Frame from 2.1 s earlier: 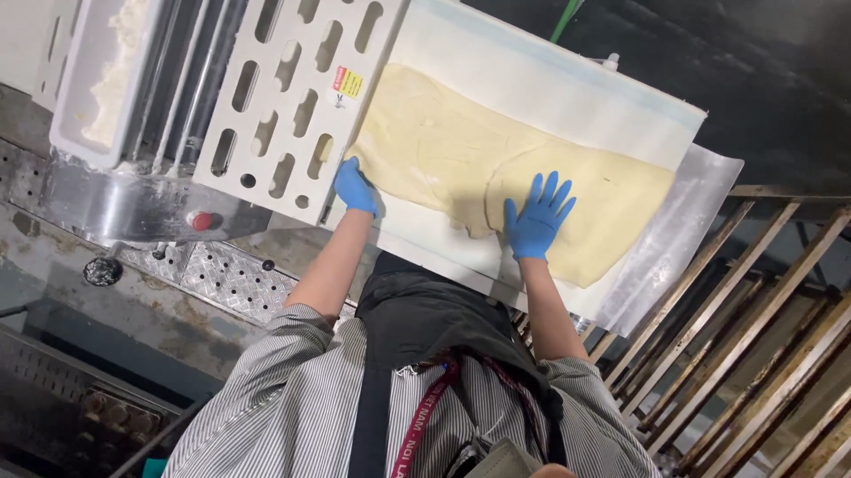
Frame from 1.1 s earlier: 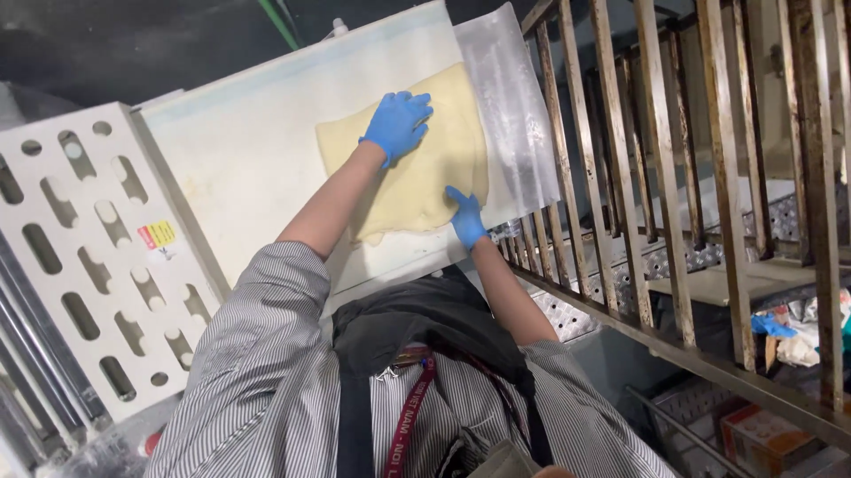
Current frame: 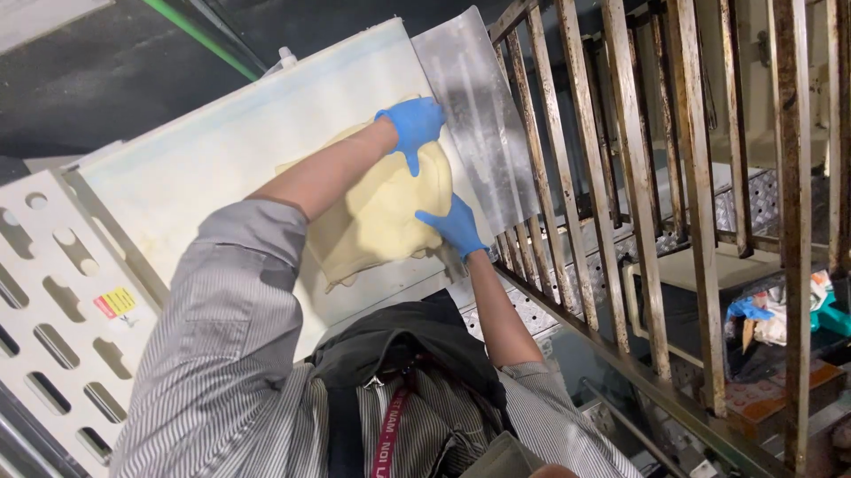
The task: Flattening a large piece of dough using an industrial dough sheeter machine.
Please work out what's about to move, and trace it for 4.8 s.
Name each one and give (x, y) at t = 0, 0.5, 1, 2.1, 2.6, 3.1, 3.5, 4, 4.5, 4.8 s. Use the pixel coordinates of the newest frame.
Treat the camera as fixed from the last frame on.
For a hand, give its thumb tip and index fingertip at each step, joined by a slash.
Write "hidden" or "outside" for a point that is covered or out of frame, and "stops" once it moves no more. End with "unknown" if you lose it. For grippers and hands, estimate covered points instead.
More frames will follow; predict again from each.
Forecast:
pale yellow dough sheet: (379, 206) (263, 302) (150, 359) (182, 272) (153, 281) (138, 328) (115, 402) (114, 451) stops
metal direction control bar with small black knobs: hidden hidden hidden hidden hidden hidden (198, 441) (198, 441) (178, 455) (165, 468)
left hand: (408, 171)/(428, 133) (222, 155)/(216, 153) (213, 319)/(210, 318) (170, 238)/(172, 245) (196, 265)/(146, 267) (175, 442)/(156, 437) outside outside outside outside
right hand: (423, 210)/(431, 195) (327, 236)/(324, 200) (305, 292)/(279, 297) (288, 204)/(310, 206) (273, 232)/(278, 199) (188, 323)/(163, 287) (188, 334)/(165, 297) (213, 380)/(221, 349) (215, 376)/(221, 360) (214, 371)/(215, 361)

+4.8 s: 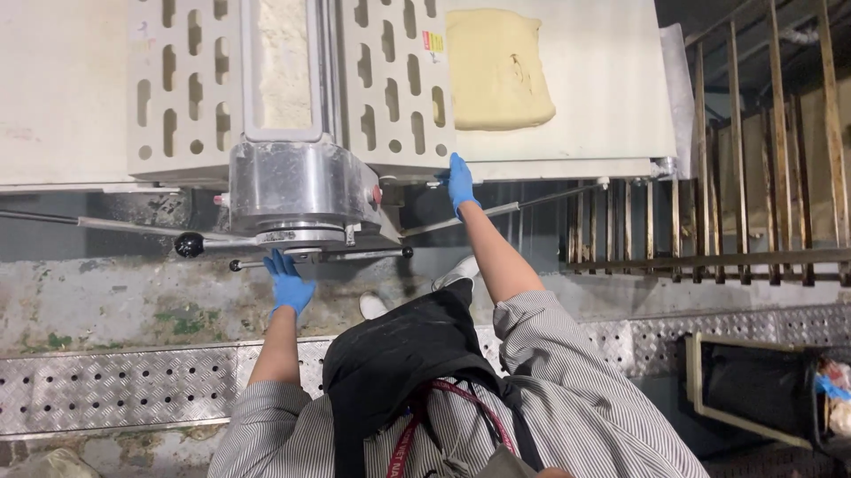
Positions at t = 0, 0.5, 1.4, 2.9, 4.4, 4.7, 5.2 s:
thickness lever with large black knob: (191, 244) (191, 244) (192, 245) (205, 238) (264, 229) stops
metal direction control bar with small black knobs: (322, 258) (317, 255) (322, 261) (303, 257) (331, 259) (325, 259) (323, 261)
left hand: (317, 279)/(284, 253) (209, 260)/(218, 244) (164, 226)/(196, 229) (175, 203)/(209, 222) (313, 226)/(320, 192) stops
right hand: (454, 154)/(444, 159) (458, 146)/(445, 150) (390, 238)/(394, 234) (371, 279)/(368, 241) (384, 261)/(379, 252) stops

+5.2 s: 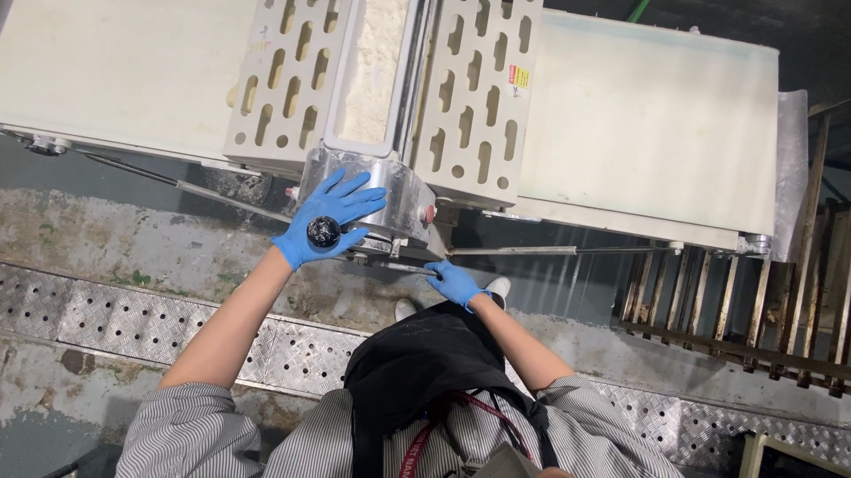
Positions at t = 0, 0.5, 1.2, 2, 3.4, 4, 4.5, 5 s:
thickness lever with large black knob: (323, 232) (324, 232) (339, 237) (339, 236) (373, 243) stops
left hand: (367, 232)/(385, 203) (365, 226)/(388, 200) (381, 249)/(398, 213) (383, 250)/(402, 212) (404, 254)/(413, 222) (402, 243)/(411, 225) (400, 241)/(409, 228) (393, 236)/(409, 227)

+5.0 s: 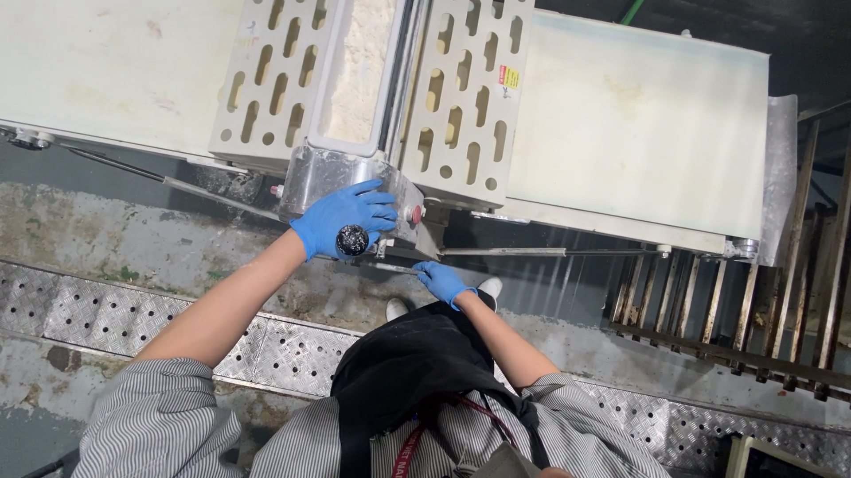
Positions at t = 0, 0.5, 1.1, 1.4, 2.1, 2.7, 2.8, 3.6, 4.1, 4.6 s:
thickness lever with large black knob: (352, 240) (352, 239) (366, 246) (367, 246) (366, 248) (367, 246) (368, 245) (368, 245) (378, 246) (382, 248)
left hand: (374, 236)/(391, 228) (370, 236)/(391, 229) (382, 249)/(390, 228) (379, 257)/(388, 233) (389, 251)/(390, 237) (389, 254)/(393, 237) (391, 255)/(393, 238) (400, 254)/(394, 239) stops
right hand: (417, 274)/(414, 266) (417, 274)/(414, 266) (411, 299)/(413, 256) (410, 296)/(412, 257) (408, 296)/(412, 260) (410, 295)/(413, 258) (411, 295)/(413, 259) (415, 291)/(413, 259) (415, 284)/(418, 273) (480, 242)/(476, 239)

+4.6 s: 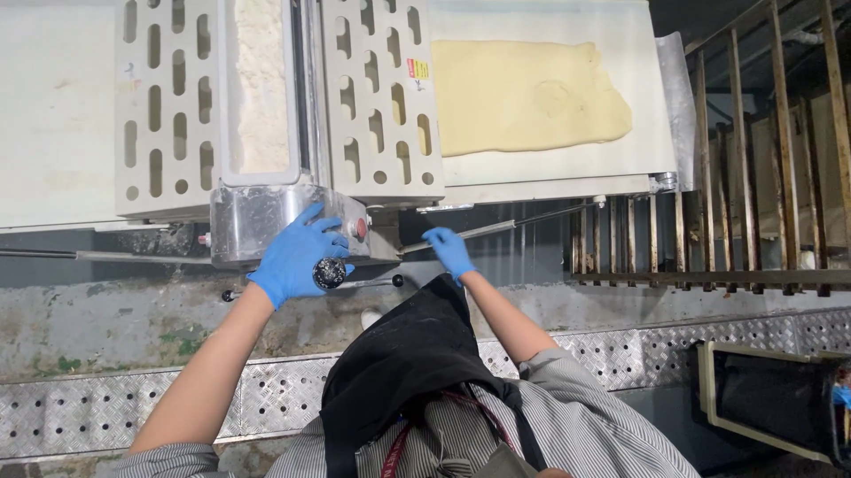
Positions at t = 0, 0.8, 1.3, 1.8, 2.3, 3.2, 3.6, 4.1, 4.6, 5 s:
pale yellow dough sheet: (519, 97) (478, 64) (476, 143) stops
metal direction control bar with small black knobs: (316, 288) (316, 288) (316, 288) (306, 292) (301, 299) (293, 301) (289, 294) stops
left hand: (348, 272)/(343, 260) (343, 259)/(341, 255) (339, 263)/(339, 259) (329, 276)/(335, 262) (332, 275)/(332, 263) (327, 275)/(323, 261) (334, 278)/(323, 270) (335, 281)/(324, 271) (342, 276)/(326, 264) (339, 278)/(335, 267)
right hand: (430, 236)/(426, 235) (508, 138)/(517, 119) (460, 187)/(477, 161) (368, 273)/(375, 278) (368, 291)/(375, 286) (367, 299)/(376, 280) (370, 311)/(367, 269) (370, 307)/(363, 267) stops

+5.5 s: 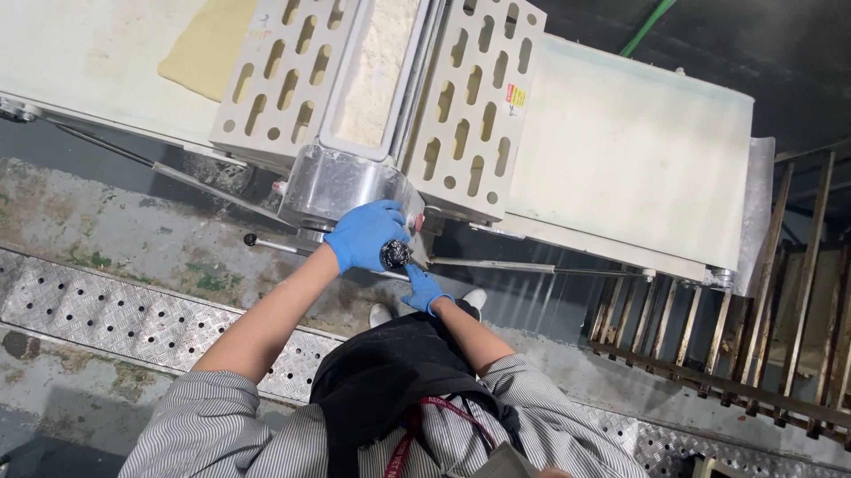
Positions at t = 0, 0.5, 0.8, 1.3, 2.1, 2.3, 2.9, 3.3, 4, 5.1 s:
metal direction control bar with small black knobs: (339, 260) (337, 263) (337, 261) (339, 262) (356, 263) stops
right hand: (400, 300)/(407, 263) (399, 300)/(406, 261) (400, 299)/(406, 261) (403, 299)/(409, 262) (406, 279)/(413, 279) stops

